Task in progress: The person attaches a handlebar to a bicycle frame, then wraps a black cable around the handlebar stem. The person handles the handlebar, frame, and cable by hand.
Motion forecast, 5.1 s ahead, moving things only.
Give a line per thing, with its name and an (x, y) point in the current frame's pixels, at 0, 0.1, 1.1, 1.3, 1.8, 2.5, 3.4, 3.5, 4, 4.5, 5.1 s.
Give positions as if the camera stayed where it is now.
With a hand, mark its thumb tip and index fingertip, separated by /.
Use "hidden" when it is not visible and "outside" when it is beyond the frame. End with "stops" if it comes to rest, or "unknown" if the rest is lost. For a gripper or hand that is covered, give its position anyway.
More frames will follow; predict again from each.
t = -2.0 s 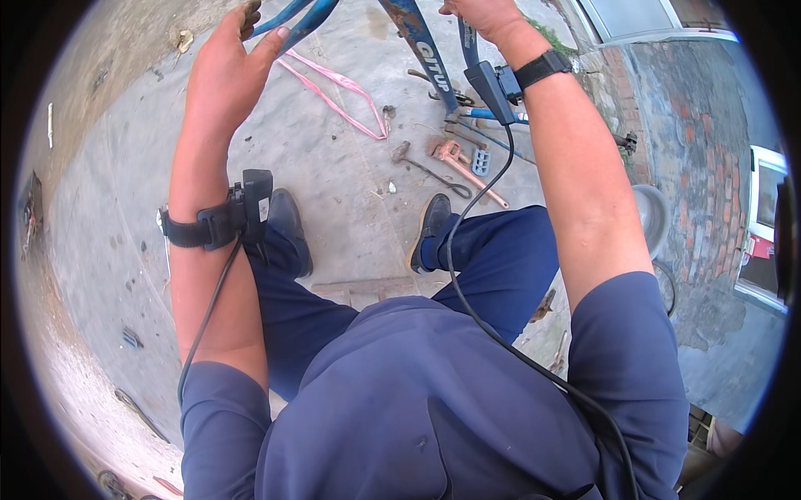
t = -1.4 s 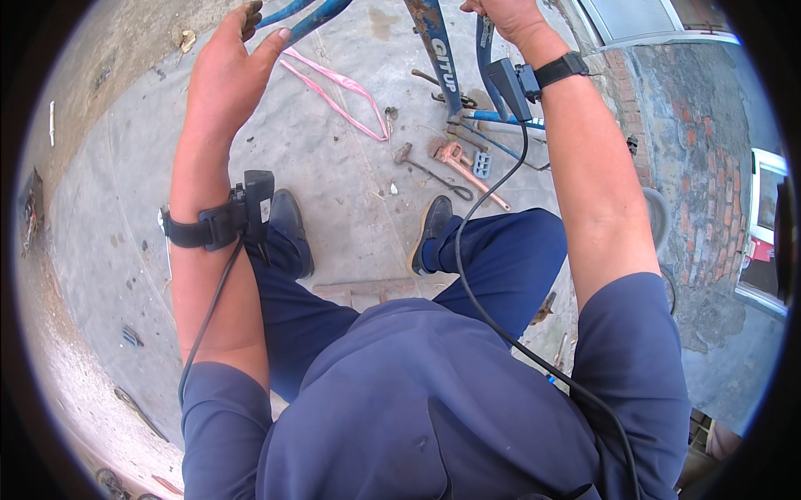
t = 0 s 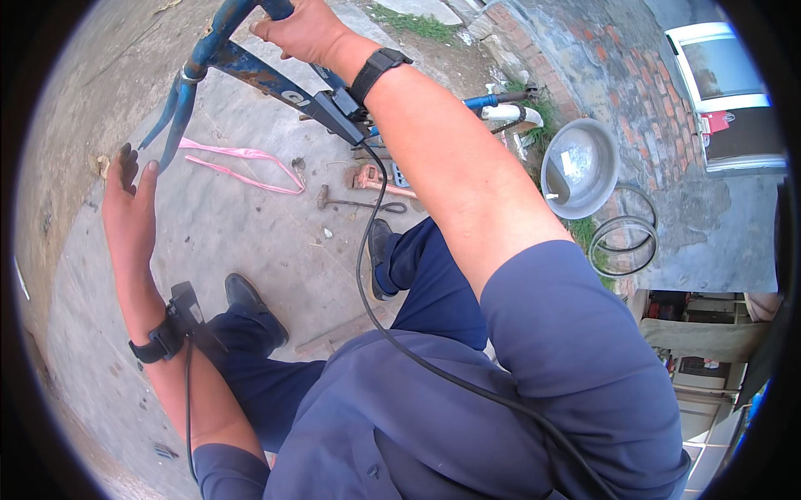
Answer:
blue bicycle frame with fork: (295, 100) (296, 99) (293, 100) (292, 100) (292, 102) (279, 121) (212, 127) (210, 129) (363, 133) (367, 130) (375, 135)
right hand: (252, 32)/(272, 43) (252, 32)/(272, 43) (248, 35)/(266, 41) (253, 38)/(267, 42) (258, 40)/(271, 48) (243, 59)/(255, 63) (205, 138)/(217, 131) (205, 142)/(214, 135) (258, 164)/(265, 146) (262, 154)/(269, 129) (394, 169)/(400, 149)

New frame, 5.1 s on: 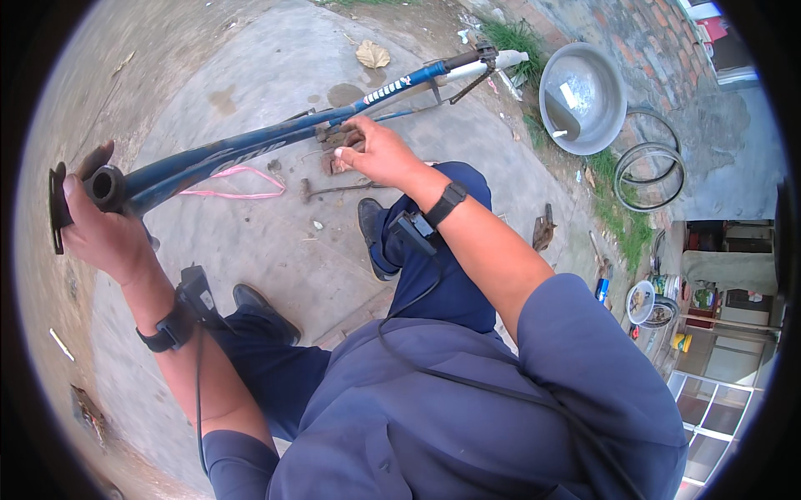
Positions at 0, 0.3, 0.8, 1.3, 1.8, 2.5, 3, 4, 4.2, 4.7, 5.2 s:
blue bicycle frame with fork: (269, 137) (267, 141) (250, 148) (239, 162) (238, 160) (239, 158) (239, 154) (241, 158) (240, 157) (235, 164) (171, 223)
left hand: (76, 168)/(100, 150) (78, 165)/(101, 165) (74, 186)/(79, 185) (73, 208)/(85, 202) (76, 193)/(88, 185) (84, 192)/(91, 186) (90, 187)/(99, 186) (100, 199)/(110, 201) (103, 198)/(112, 198) (111, 192)/(115, 193) (122, 192)/(123, 192)
right hand: (335, 153)/(343, 130) (389, 103)/(402, 81) (470, 51)/(488, 41) (440, 24)/(460, 10) outside outside outside outside outside outside (153, 211)/(125, 174)

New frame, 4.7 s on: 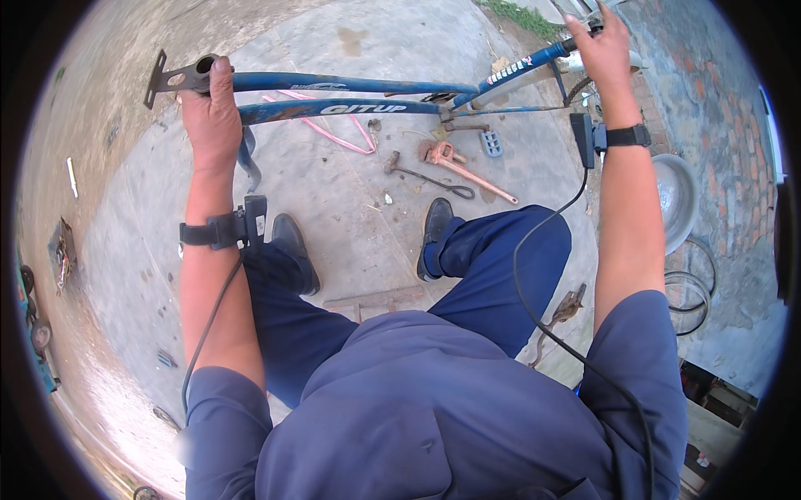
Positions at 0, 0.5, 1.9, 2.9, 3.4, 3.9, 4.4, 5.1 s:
blue bicycle frame with fork: (370, 109) (280, 129) (361, 101) (340, 107) (335, 120) (255, 71) (369, 133) (408, 115)
left hand: (224, 60)/(224, 64) (244, 67)/(240, 68) (278, 349)/(276, 348) (192, 288)/(189, 284) (154, 144)/(179, 128) (208, 42)/(235, 57) (201, 107)/(221, 117) (203, 61)/(219, 74)
right hand: (575, 27)/(603, 15) (265, 105)/(252, 52) (312, 23)/(326, 25) (271, 49)/(278, 46) (265, 91)/(257, 83) (245, 82)/(231, 77) (492, 79)/(505, 45) (587, 123)/(589, 114)

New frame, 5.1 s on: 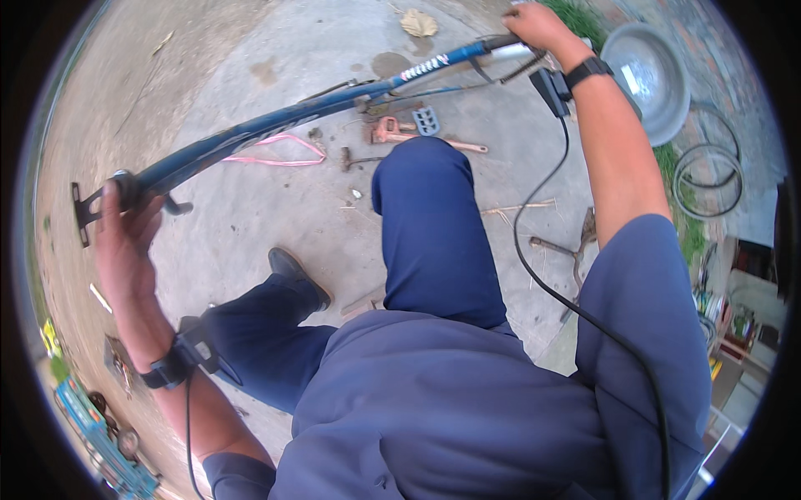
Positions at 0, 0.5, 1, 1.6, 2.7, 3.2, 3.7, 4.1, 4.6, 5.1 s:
blue bicycle frame with fork: (282, 122) (279, 108) (278, 99) (269, 96) (254, 105) (221, 112) (274, 106) (270, 84) (224, 102) (210, 103)
rusty handlebar with stem: (578, 256) (578, 256) (578, 256) (578, 256) (575, 261) (566, 262) (591, 243) (649, 115) outside outside
right hand: (503, 24)/(504, 14) outside (642, 223)/(650, 214) (538, 311)/(533, 310) (562, 268)/(576, 273) (554, 265)/(562, 266) (584, 245)/(583, 243) (655, 133)/(648, 118) outside outside

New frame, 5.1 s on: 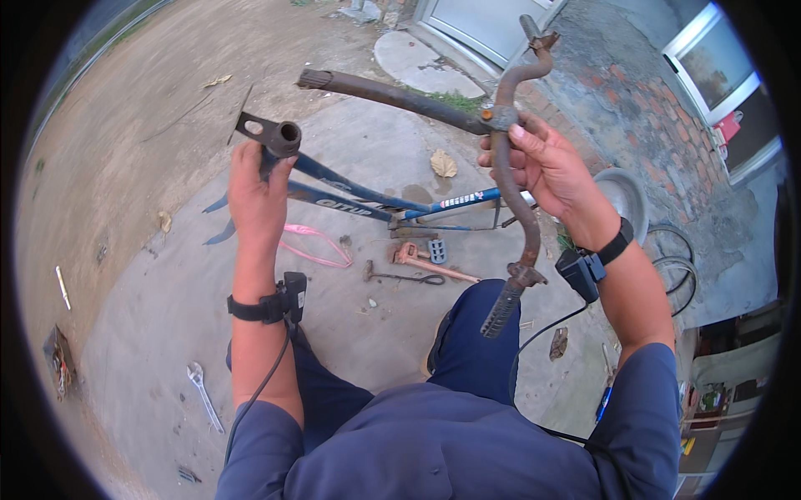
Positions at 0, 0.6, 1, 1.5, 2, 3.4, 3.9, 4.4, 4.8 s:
blue bicycle frame with fork: (344, 207) (348, 208) (340, 210) (341, 209) (342, 211) (326, 218) (327, 220) (325, 218) (336, 215)
rusty handlebar with stem: (499, 119) (509, 120) (521, 114) (506, 103) (496, 93) (478, 139) (527, 92) (526, 106) (537, 64)
right hand: (519, 126)/(498, 118) (512, 113)/(505, 113) (518, 110)/(515, 97) (501, 122)/(497, 91) (490, 115)/(486, 86) (497, 145)/(468, 119) (542, 104)/(518, 56) (549, 83)/(533, 58) (562, 28)/(536, 21)

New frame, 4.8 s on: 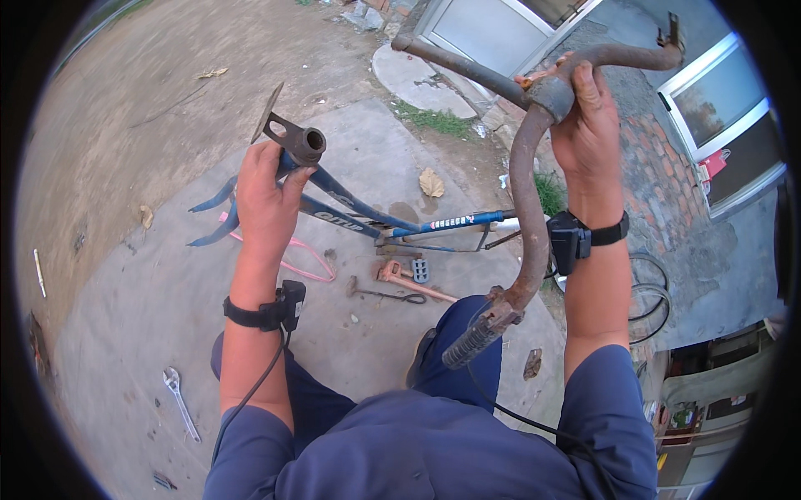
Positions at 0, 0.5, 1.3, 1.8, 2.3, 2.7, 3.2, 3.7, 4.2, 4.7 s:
blue bicycle frame with fork: (343, 221) (337, 223) (331, 228) (330, 229) (329, 226) (329, 226) (329, 228) stops
rusty handlebar with stem: (551, 97) (533, 79) (546, 14) (531, 12) (523, 8) outside outside outside (510, 11) (500, 24)
left hand: (310, 169)/(288, 142) (311, 167)/(291, 136) (319, 162)/(295, 129) (322, 160)/(296, 127) (320, 160)/(297, 128) (318, 160)/(298, 128) (322, 161)/(298, 125) (327, 161)/(304, 122) (340, 162)/(319, 119) (345, 157)/(325, 120)
right hand: (585, 71)/(561, 60) (546, 46)/(530, 51) outside outside outside outside outside outside outside/(479, 0) outside/(475, 12)

